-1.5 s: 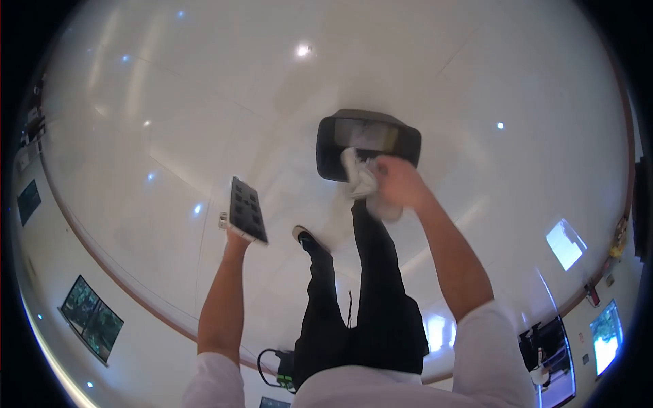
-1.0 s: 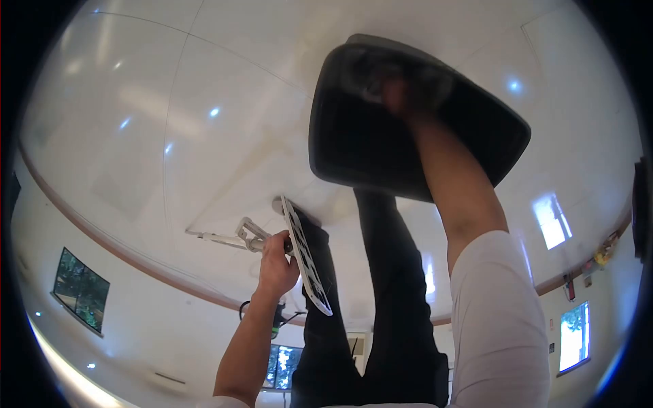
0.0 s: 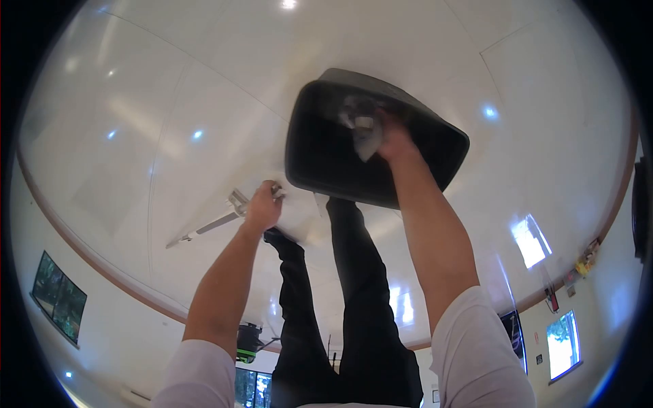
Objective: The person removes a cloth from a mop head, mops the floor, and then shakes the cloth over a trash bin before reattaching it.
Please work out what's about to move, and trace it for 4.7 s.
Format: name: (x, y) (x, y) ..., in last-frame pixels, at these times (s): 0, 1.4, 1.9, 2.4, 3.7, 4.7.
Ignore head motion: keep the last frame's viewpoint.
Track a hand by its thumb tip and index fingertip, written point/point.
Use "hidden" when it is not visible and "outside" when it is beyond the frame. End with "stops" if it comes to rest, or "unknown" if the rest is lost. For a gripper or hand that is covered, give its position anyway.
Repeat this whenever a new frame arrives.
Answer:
white flat mop: (286, 196) (287, 218) (285, 215) (280, 226) (70, 327) hidden
gray mop cloth: (363, 124) (356, 98) (352, 101) (353, 99) hidden hidden
left hand: (280, 195)/(273, 181) (279, 221)/(272, 205) (275, 219)/(268, 204) (270, 228)/(262, 215) (73, 327)/(67, 327) unknown
right hand: (376, 104)/(366, 99) (365, 87)/(362, 79) (354, 82)/(353, 83) (344, 90)/(359, 86) unknown

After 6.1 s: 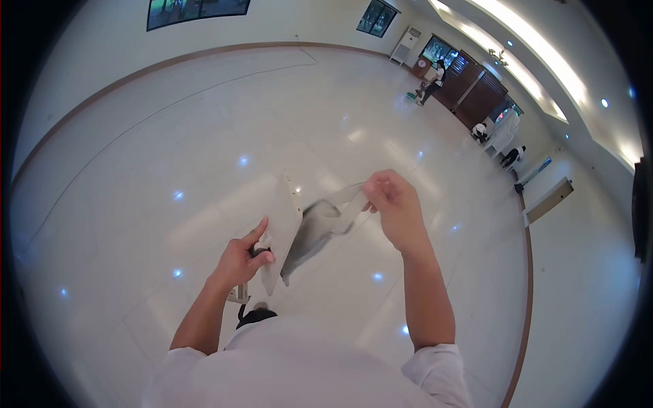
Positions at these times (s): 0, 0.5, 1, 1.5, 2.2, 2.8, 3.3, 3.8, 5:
white flat mop: (281, 237) (313, 179) (335, 97) (350, 75) (352, 55) (358, 45) (352, 33) (351, 22) (341, 14)
gray mop cloth: (321, 224) (371, 136) (346, 72) (348, 80) (361, 55) (369, 37) (358, 28) (353, 22) (343, 15)
left hand: (276, 256)/(263, 216) (319, 177)/(314, 154) (337, 100)/(330, 92) (349, 75)/(344, 69) (353, 59)/(346, 51) (361, 49)/(359, 48) (357, 34)/(356, 36) (353, 20)/(352, 23) (343, 14)/(340, 13)
right hand: (368, 180)/(369, 180) (379, 116)/(377, 105) (351, 70)/(351, 54) (371, 54)/(368, 60) (362, 40)/(359, 45) (371, 32)/(366, 32) (362, 25)/(362, 21) (357, 30)/(358, 29) (351, 19)/(349, 18)

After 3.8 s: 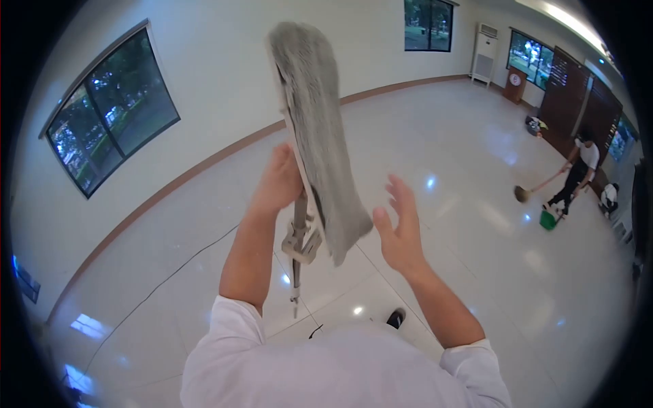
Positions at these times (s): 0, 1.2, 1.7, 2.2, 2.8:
white flat mop: (296, 153) (318, 52) (324, 58) (335, 57) (344, 50)
gray mop cloth: (321, 138) (330, 53) (331, 57) (336, 59) (342, 47)
left hand: (299, 131)/(322, 141) (327, 49)/(318, 48) (333, 56)/(322, 58) (346, 55)/(324, 54) (335, 44)/(328, 43)
right hand: (375, 202)/(392, 167) (370, 55)/(360, 55) (356, 60)/(351, 64) (357, 72)/(351, 78) (360, 54)/(353, 54)

